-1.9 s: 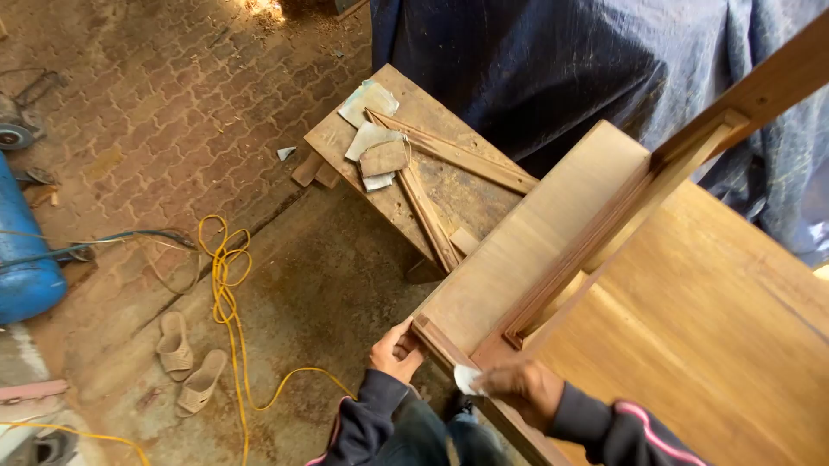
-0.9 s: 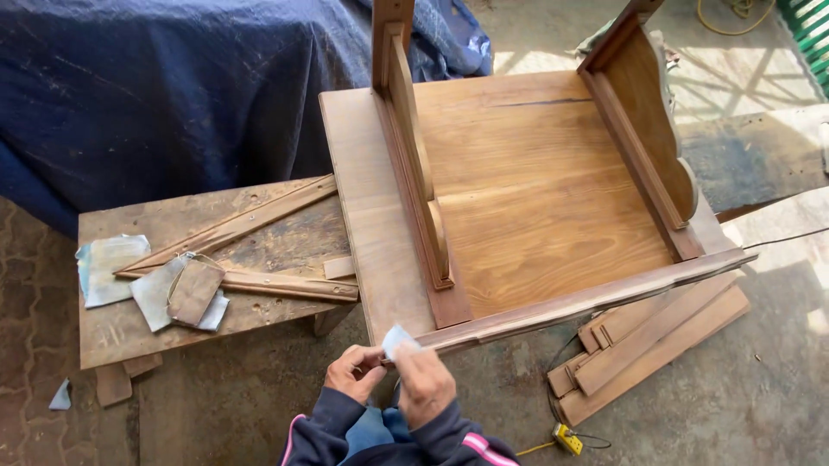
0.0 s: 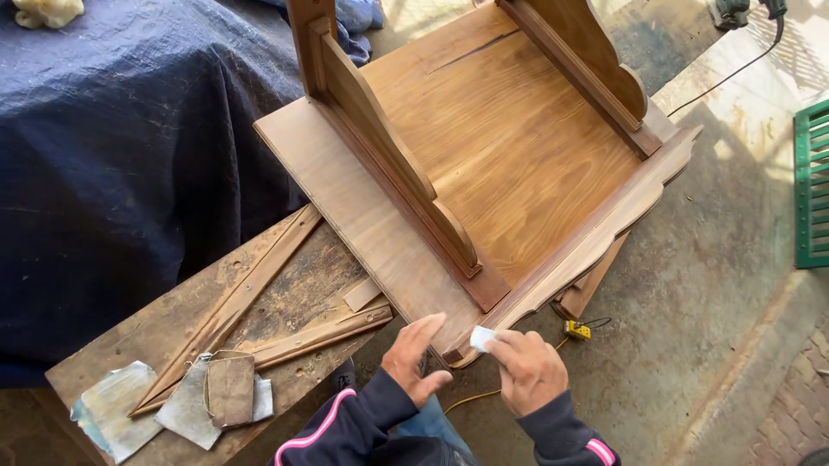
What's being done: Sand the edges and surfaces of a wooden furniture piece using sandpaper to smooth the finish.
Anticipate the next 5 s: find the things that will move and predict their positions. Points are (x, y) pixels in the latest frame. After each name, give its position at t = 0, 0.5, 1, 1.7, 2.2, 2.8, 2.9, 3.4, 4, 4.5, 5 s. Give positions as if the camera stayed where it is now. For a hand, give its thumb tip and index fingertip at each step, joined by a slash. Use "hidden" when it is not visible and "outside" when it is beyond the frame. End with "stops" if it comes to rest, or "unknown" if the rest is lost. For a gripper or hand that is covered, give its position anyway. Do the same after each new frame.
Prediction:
folded pale blue-grey sandpaper: (483, 339) (515, 319) (558, 282) (577, 244) (574, 233) (610, 227) (626, 209) (620, 213) (589, 250) (586, 262) (514, 330)
left hand: (446, 374)/(442, 319) (490, 338)/(492, 301) (538, 298)/(558, 279) (568, 256)/(581, 241) (568, 242)/(581, 231) (590, 223)/(620, 206) (606, 210)/(628, 193) (605, 212)/(618, 193) (568, 253)/(587, 234) (558, 261)/(583, 245) (491, 323)/(520, 305)
right hand: (493, 359)/(480, 344) (587, 282)/(604, 253) (611, 234)/(614, 212) (594, 250)/(603, 241) (585, 248)/(599, 239) (562, 249)/(577, 245) (566, 247)/(582, 242) (555, 247)/(585, 241) (521, 277)/(547, 265) (517, 328)/(527, 310) (513, 354)/(517, 341)

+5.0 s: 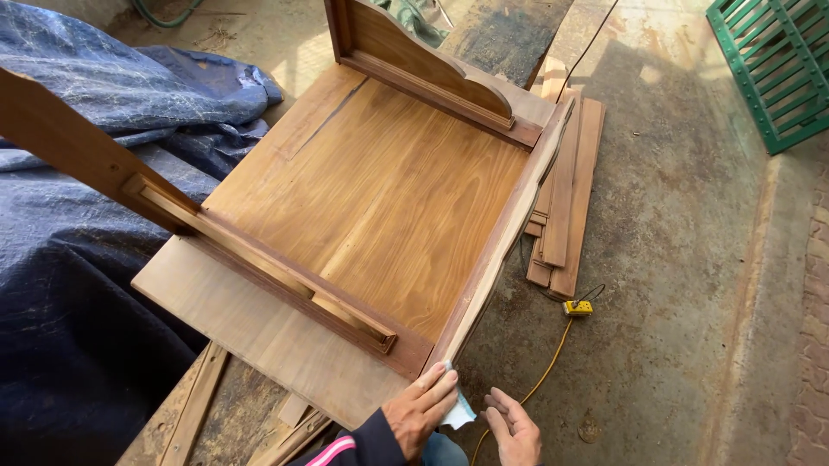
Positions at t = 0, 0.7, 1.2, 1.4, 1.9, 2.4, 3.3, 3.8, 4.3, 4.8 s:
folded pale blue-grey sandpaper: (457, 410) (462, 427) (440, 445) outside (478, 340) (516, 255) outside (519, 364) (501, 290) (506, 294)
left hand: (433, 410)/(456, 380) (431, 446)/(454, 415) outside/(431, 438) outside/(418, 447) (469, 359)/(476, 343) (511, 266)/(518, 266) outside (412, 439)/(399, 401) (416, 387)/(412, 359) (447, 398)/(444, 363)
right hand: (490, 408)/(494, 389) (489, 421)/(492, 401) (494, 394)/(487, 373) (497, 345)/(516, 317) (512, 325)/(515, 304) (508, 336)/(502, 328) (445, 407)/(482, 355) (512, 382)/(517, 376) (508, 302)/(512, 284) (501, 322)/(499, 306)

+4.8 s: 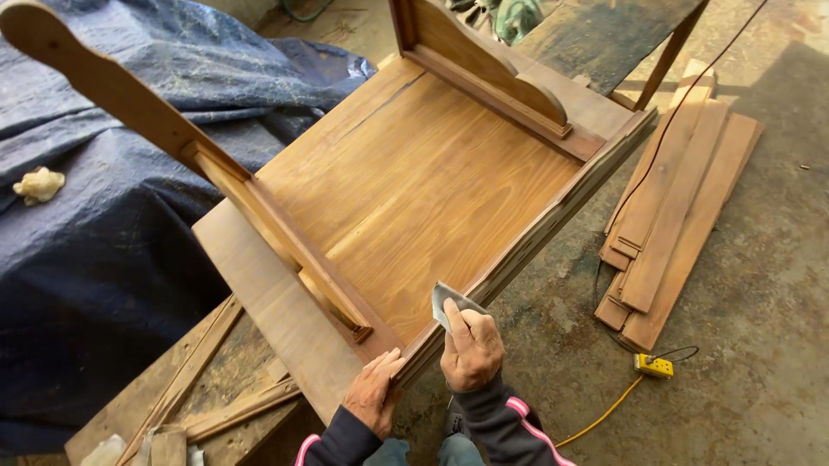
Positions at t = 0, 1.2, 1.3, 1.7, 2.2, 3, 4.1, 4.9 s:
folded pale blue-grey sandpaper: (449, 304) (348, 420) (375, 396) (340, 438) (400, 359) (542, 206) (568, 174) (568, 191)
left hand: (396, 393)/(400, 359) (342, 463)/(340, 439) (341, 465)/(340, 441) (342, 463)/(342, 441) (378, 427)/(368, 382) (459, 316)/(441, 311) (450, 325)/(435, 326) (462, 322)/(444, 318)
right hand: (437, 331)/(437, 315) (359, 430)/(352, 417) (374, 415)/(369, 403) (350, 441)/(346, 431) (404, 365)/(404, 354) (534, 225)/(530, 216) (580, 175)/(577, 171) (575, 207)/(568, 188)

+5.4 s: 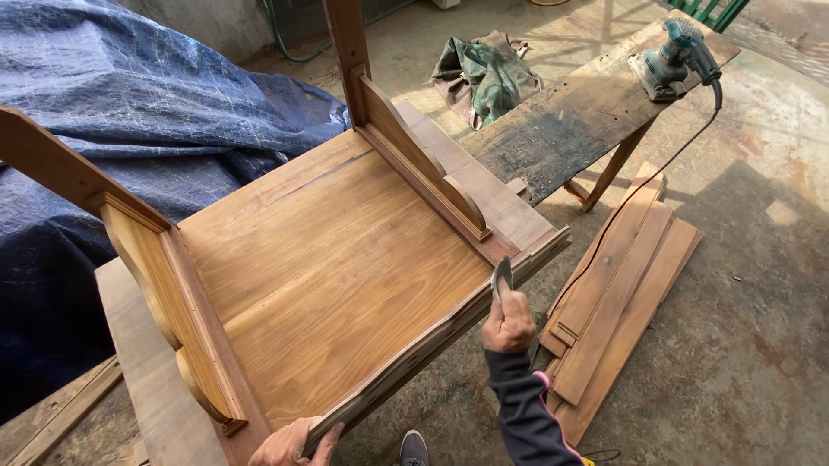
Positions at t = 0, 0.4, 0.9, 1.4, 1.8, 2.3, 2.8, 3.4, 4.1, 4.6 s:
folded pale blue-grey sandpaper: (501, 277) (453, 312) (439, 325) (410, 365) (387, 383) (372, 400) (352, 412) outside outside outside
left hand: (335, 425)/(319, 418) (339, 427)/(322, 421) (341, 430)/(322, 424) (341, 429)/(322, 425) (337, 432)/(316, 438) (319, 461)/(307, 436) outside/(286, 450) outside outside outside
right hand: (487, 303)/(486, 288) (448, 333)/(445, 320) (439, 345)/(440, 329) (424, 371)/(415, 359) (407, 385)/(397, 372) (373, 420)/(367, 398) (353, 437)/(341, 413) outside outside outside

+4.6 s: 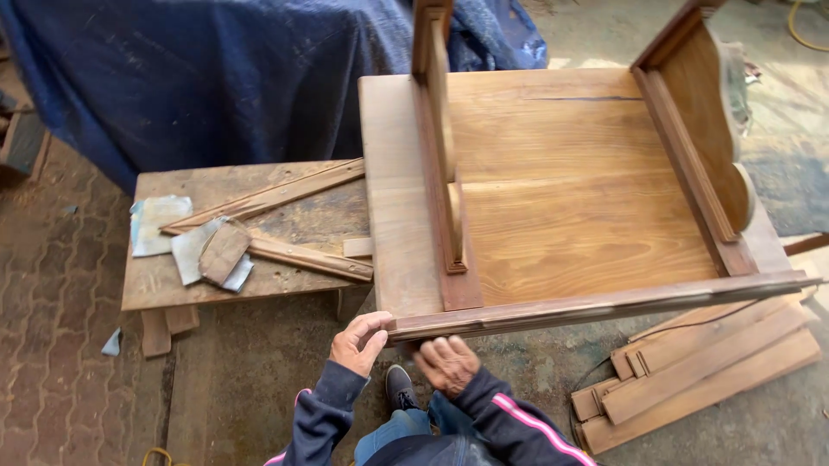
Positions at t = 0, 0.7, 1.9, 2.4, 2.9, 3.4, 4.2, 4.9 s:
folded pale blue-grey sandpaper: (412, 347) (566, 334) (783, 279) (797, 280) (770, 289) (804, 288) (793, 289) (763, 286)
left hand: (382, 335)/(387, 318) (580, 341)/(574, 303) (668, 304)/(641, 298) (662, 303)/(639, 299) (658, 305)/(639, 298) (652, 305)/(636, 299) (663, 306)/(644, 301) (687, 303)/(659, 297)
right hand: (432, 359)/(425, 347) (568, 345)/(567, 329) (772, 291)/(781, 278) (779, 293)/(791, 276) (776, 302)/(780, 289) (794, 301)/(792, 285) (787, 301)/(789, 285) (760, 301)/(764, 282)

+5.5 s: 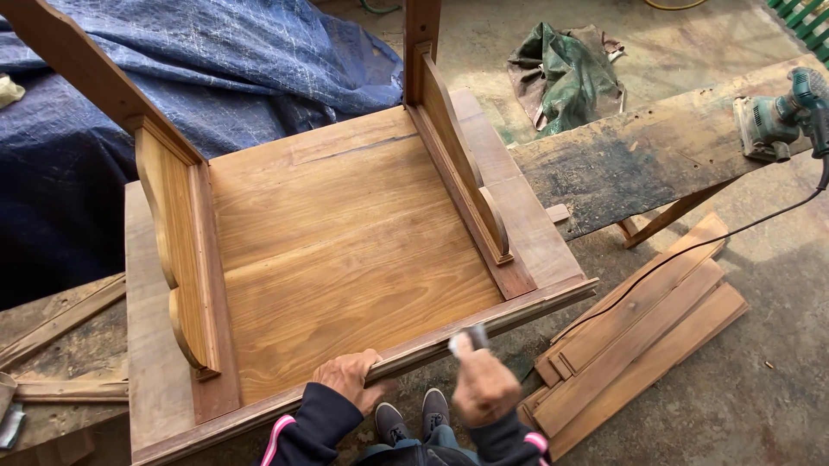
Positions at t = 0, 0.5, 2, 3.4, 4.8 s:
folded pale blue-grey sandpaper: (468, 340) (472, 337) (503, 322) (536, 312) (502, 312)
left hand: (393, 381)/(378, 353) (388, 375)/(361, 371) (371, 370)/(354, 360) stops
right hand: (468, 351)/(463, 331) (486, 347)/(481, 327) (499, 323)/(501, 320) (533, 309)/(537, 308) (509, 314)/(509, 309)

